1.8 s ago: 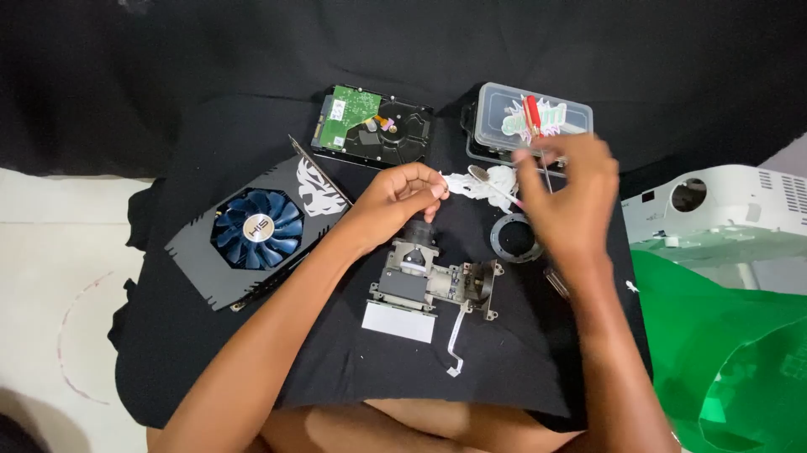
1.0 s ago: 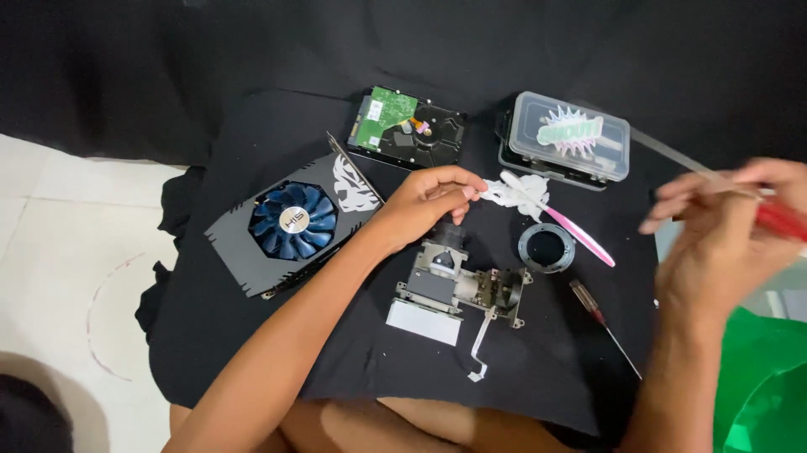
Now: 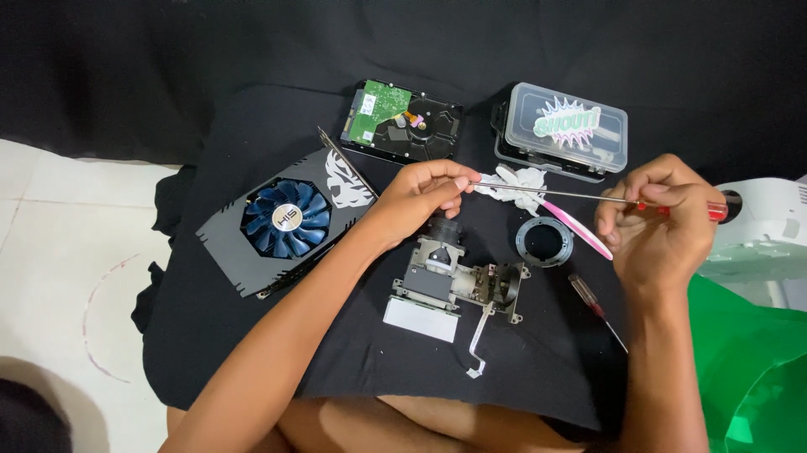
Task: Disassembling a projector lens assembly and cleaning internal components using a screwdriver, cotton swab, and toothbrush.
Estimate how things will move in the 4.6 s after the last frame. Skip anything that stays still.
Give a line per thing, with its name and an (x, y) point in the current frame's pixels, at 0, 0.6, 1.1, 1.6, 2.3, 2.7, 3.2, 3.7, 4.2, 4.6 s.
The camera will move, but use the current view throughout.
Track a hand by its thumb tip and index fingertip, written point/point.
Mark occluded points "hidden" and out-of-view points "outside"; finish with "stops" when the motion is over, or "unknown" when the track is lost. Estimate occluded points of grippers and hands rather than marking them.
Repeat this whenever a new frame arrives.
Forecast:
long red-handled screwdriver: (608, 199) (598, 211) (598, 208) (679, 200) (684, 193) (671, 289) (632, 281) (617, 309) (607, 324) (582, 279)
left hand: (463, 185)/(479, 183) (463, 186)/(476, 186) (460, 182)/(481, 180) (446, 185)/(474, 173) (442, 188)/(473, 173) (439, 187)/(472, 173) (442, 186)/(472, 174) (454, 191)/(477, 182) (482, 209)/(503, 195) (600, 308)/(617, 214)
right hand: (660, 194)/(633, 196) (633, 222)/(615, 225) (637, 214)/(615, 215) (717, 204)/(692, 199) (773, 204)/(726, 188) (760, 281)/(707, 277) (613, 273)/(601, 279) (597, 306)/(592, 310) (547, 325)/(578, 324) (539, 295)/(563, 283)

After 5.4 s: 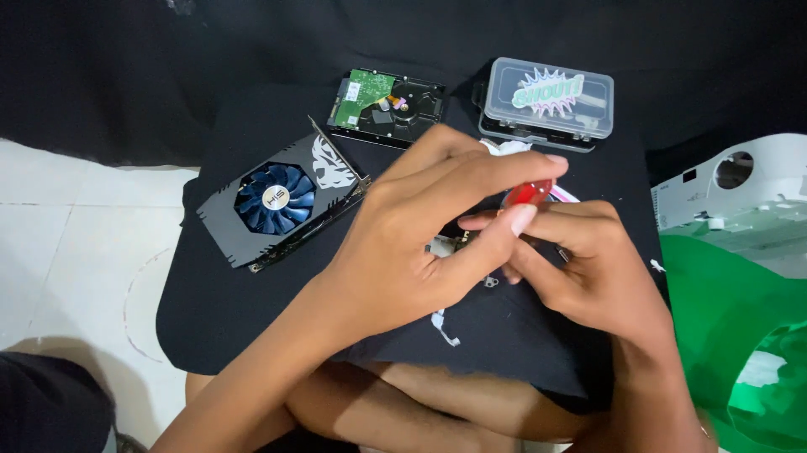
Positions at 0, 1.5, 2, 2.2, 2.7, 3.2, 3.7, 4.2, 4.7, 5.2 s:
long red-handled screwdriver: (520, 201) (543, 192) (614, 170) (644, 164) (648, 162) (706, 154) (653, 182) (607, 188) (604, 191) (599, 190)
projector lens assembly with white ribbon cable: (436, 248) (455, 262) (455, 261) (454, 261) (457, 260) (457, 274) (449, 275) (443, 276) stops
left hand: (521, 219)/(551, 168) (459, 277)/(475, 246) (453, 276)/(488, 236) (457, 273)/(487, 234) (467, 273)/(489, 231) (471, 287)/(480, 249) (466, 322)/(472, 224) (458, 280)/(467, 248) (460, 280)/(465, 256) (462, 274)/(465, 261)
right hand: (500, 250)/(475, 229) (517, 215)/(494, 203) (573, 191)/(552, 175) (601, 183)/(579, 166) (605, 179)/(583, 162) (664, 158)/(636, 147) (606, 190)/(584, 185) (569, 202)/(546, 194) (564, 206)/(546, 198) (559, 205)/(540, 197)

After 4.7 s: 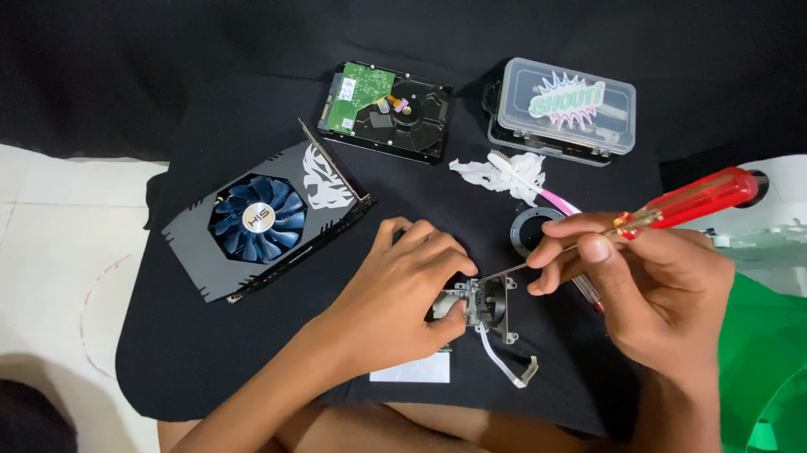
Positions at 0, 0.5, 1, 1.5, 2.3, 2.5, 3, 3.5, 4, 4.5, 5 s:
long red-handled screwdriver: (627, 225) (621, 224) (618, 229) (640, 226) (614, 234) (610, 233) (594, 253) (588, 253) (559, 260) (540, 245) (553, 242)
left hand: (459, 307)/(464, 280) (460, 300)/(463, 285) (464, 290)/(463, 283) (465, 285)/(460, 290) (464, 288)/(463, 289) (465, 291)/(463, 292) (462, 283)/(463, 288) (454, 282)/(469, 279) (469, 288)/(473, 288) (472, 286)/(481, 285) (476, 300)/(473, 290)
right hand: (581, 239)/(559, 227) (575, 237)/(551, 225) (573, 240)/(551, 230) (588, 237)/(571, 228) (568, 246)/(547, 234) (565, 245)/(544, 233) (552, 269)/(538, 246) (536, 278)/(551, 268) (524, 282)/(527, 269) (513, 272)/(510, 252) (521, 275)/(528, 263)

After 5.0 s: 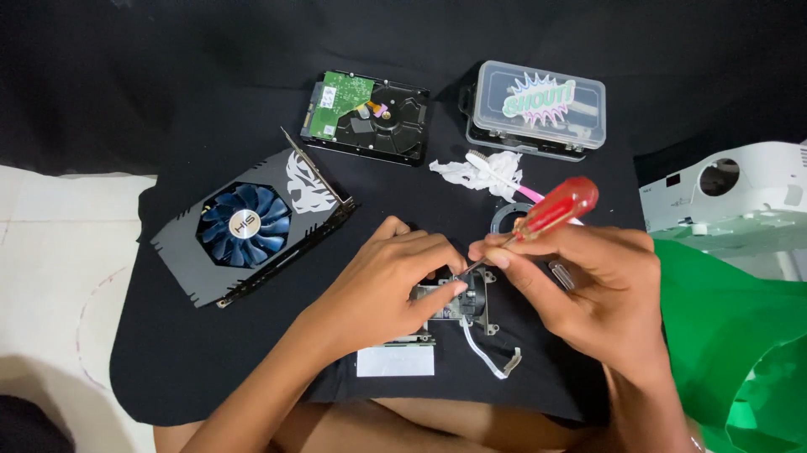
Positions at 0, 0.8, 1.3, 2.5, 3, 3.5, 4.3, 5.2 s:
long red-handled screwdriver: (526, 229) (496, 236) (504, 225) (515, 228) (520, 222) (509, 243) (521, 234) (500, 204)
left hand: (458, 290)/(455, 280) (456, 282)/(456, 278) (452, 279)/(465, 268) (455, 277)/(467, 270) (455, 282)/(457, 284) (451, 281)/(456, 282) (452, 273)/(457, 275) (453, 277)/(452, 280)
right hand: (497, 262)/(503, 250) (482, 263)/(465, 259) (482, 257)/(469, 253) (490, 262)/(475, 252) (491, 260)/(476, 241) (516, 270)/(504, 179) (527, 220)/(567, 211) (486, 194)/(475, 153)

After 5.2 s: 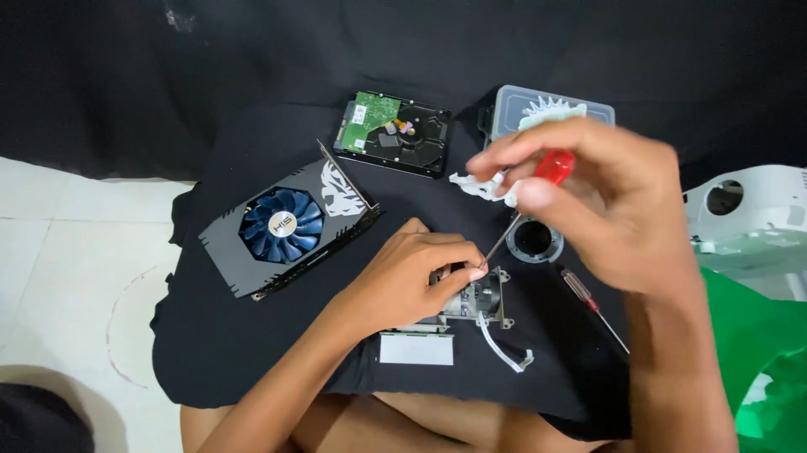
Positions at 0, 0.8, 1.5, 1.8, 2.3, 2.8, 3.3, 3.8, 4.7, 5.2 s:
long red-handled screwdriver: (527, 205) (545, 235) (526, 210) (527, 211) (523, 155) (499, 125) (513, 102) (495, 101) (505, 111) (494, 116)
projector lens assembly with white ribbon cable: (450, 301) (450, 304) (454, 305) (457, 302) (447, 250) (449, 242) (450, 233) (450, 239) stops
left hand: (475, 276)/(474, 279) (474, 279)/(480, 286) (477, 280)/(486, 282) (473, 278)/(486, 281) (471, 220)/(476, 223) (466, 214)/(477, 218) (468, 209)/(477, 211) (469, 210)/(480, 214) (468, 210)/(480, 204) (467, 214)/(475, 216)
right hand: (514, 196)/(506, 160) (541, 249)/(561, 210) (516, 213)/(537, 152) (539, 217)/(526, 192) (529, 153)/(533, 134) (523, 116)/(476, 69) (538, 116)/(494, 61) (515, 103)/(475, 41) (499, 98)/(492, 62) (503, 128)/(490, 74)

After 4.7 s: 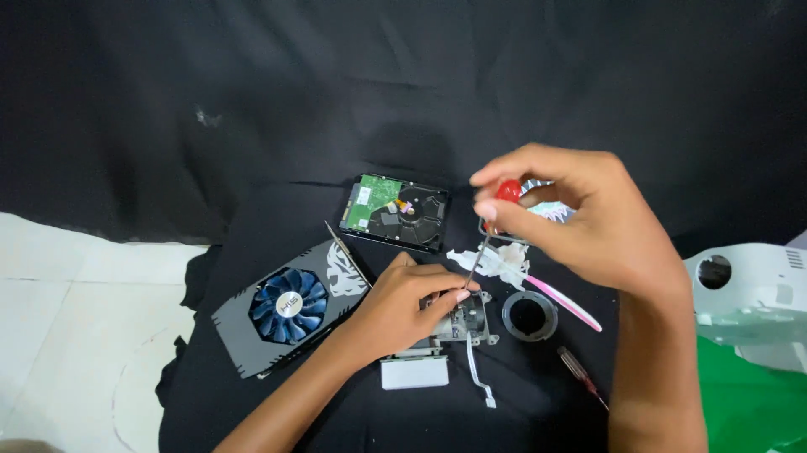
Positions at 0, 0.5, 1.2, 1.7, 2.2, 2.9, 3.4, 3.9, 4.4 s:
long red-handled screwdriver: (490, 228) (480, 234) (498, 247) (503, 263) (501, 233) (574, 236) (540, 263) (545, 240) (550, 244)
projector lens assembly with white ribbon cable: (443, 328) (442, 324) (442, 328) (439, 329) (438, 326) (435, 325) (432, 328) (431, 292) (432, 265)
left hand: (463, 297)/(475, 290) (462, 299)/(470, 300) (458, 300)/(475, 304) (461, 305)/(474, 303) (465, 320)/(466, 297) (460, 343)/(450, 305) (423, 302)/(415, 322) (417, 268)/(412, 287) (418, 273)/(409, 273)
right hand: (485, 216)/(478, 186) (488, 245)/(476, 198) (507, 239)/(479, 209) (514, 266)/(480, 235) (500, 216)/(494, 189) (502, 230)/(508, 246) (454, 262)/(492, 276) (478, 228)/(470, 245) (482, 225)/(457, 240)

